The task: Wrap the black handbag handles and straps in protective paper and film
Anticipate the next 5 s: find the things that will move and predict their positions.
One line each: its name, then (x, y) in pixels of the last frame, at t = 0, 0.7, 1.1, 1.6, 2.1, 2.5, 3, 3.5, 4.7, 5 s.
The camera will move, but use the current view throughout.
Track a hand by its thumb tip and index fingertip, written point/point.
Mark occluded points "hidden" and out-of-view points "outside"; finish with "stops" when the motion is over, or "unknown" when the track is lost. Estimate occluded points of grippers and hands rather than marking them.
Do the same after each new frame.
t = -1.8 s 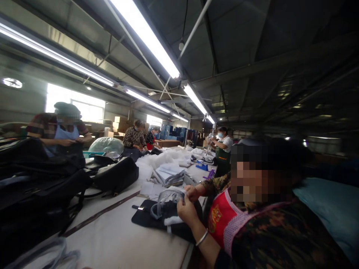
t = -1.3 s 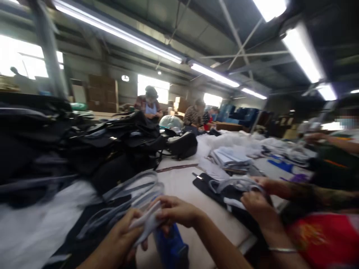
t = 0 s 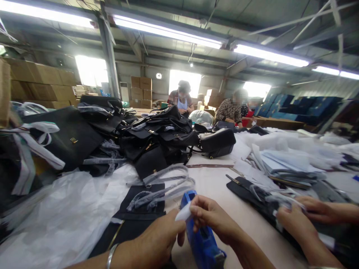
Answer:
white protective paper strip: (184, 213) (176, 216) (180, 214) (181, 219) (178, 209) (175, 206) (181, 207) hidden (179, 208) (176, 209)
left hand: (174, 241)/(187, 247) (177, 221)/(171, 214) (167, 239)/(170, 229) (178, 215)/(175, 229) (178, 231)/(185, 217) (174, 232)/(189, 209) (188, 212)/(188, 218) unknown
right hand: (194, 207)/(194, 211) (190, 209)/(189, 204) (189, 210)/(186, 197) (191, 212)/(186, 197) (188, 212)/(181, 194) (183, 214)/(179, 189) (188, 212)/(182, 194) (218, 230)/(222, 243) (212, 235)/(206, 239) (187, 210)/(181, 208)

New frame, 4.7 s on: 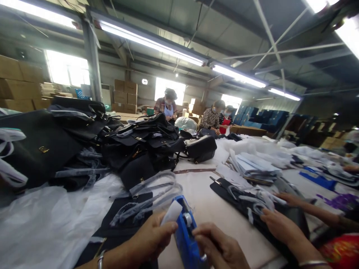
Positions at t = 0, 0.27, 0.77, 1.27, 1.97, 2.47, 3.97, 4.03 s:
white protective paper strip: (171, 214) (168, 216) (169, 216) (166, 211) (167, 220) (163, 223) (157, 227) (155, 230)
left hand: (180, 224)/(175, 229) (177, 228)/(176, 231) (176, 228)/(178, 236) (162, 218)/(164, 232) (171, 234)/(169, 233) (164, 242)/(159, 253) outside/(158, 251) outside/(159, 250)
right hand: (202, 235)/(196, 241) (179, 216)/(173, 214) (178, 215)/(174, 218) (178, 212)/(168, 210) (165, 206)/(170, 216) (183, 205)/(182, 211) (167, 261)/outside (162, 259)/outside

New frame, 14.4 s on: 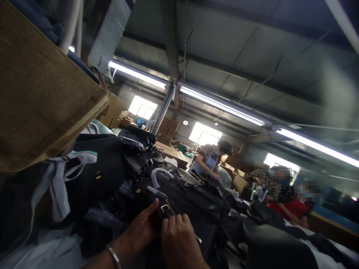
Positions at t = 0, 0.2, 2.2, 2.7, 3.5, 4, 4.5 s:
black handbag with buckle and long straps: (167, 232) (156, 247) outside outside stops
small black handbag: hidden hidden (170, 248) (169, 256) stops
left hand: (160, 201)/(168, 208) (159, 209)/(155, 214) unknown
right hand: (169, 226)/(167, 231) (160, 234)/(160, 230) (180, 209)/(182, 207) outside outside outside unknown

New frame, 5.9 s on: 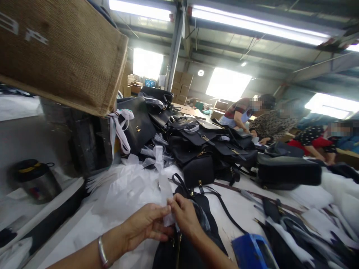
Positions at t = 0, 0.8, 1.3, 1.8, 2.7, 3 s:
black handbag with buckle and long straps: (197, 241) (190, 233) (193, 223) (198, 224) (190, 222) (188, 225)
translucent film sleeve: (165, 191) (183, 178) (177, 191) (179, 186) (176, 182) (180, 185)
left hand: (170, 209)/(172, 219) (194, 188)/(192, 190) (178, 204)/(177, 205) (182, 197)/(180, 199) (177, 178)/(181, 180) (179, 179)/(182, 181)
right hand: (168, 202)/(173, 212) (188, 189)/(190, 190) (262, 167)/(264, 164) (338, 119)/(333, 129) unknown

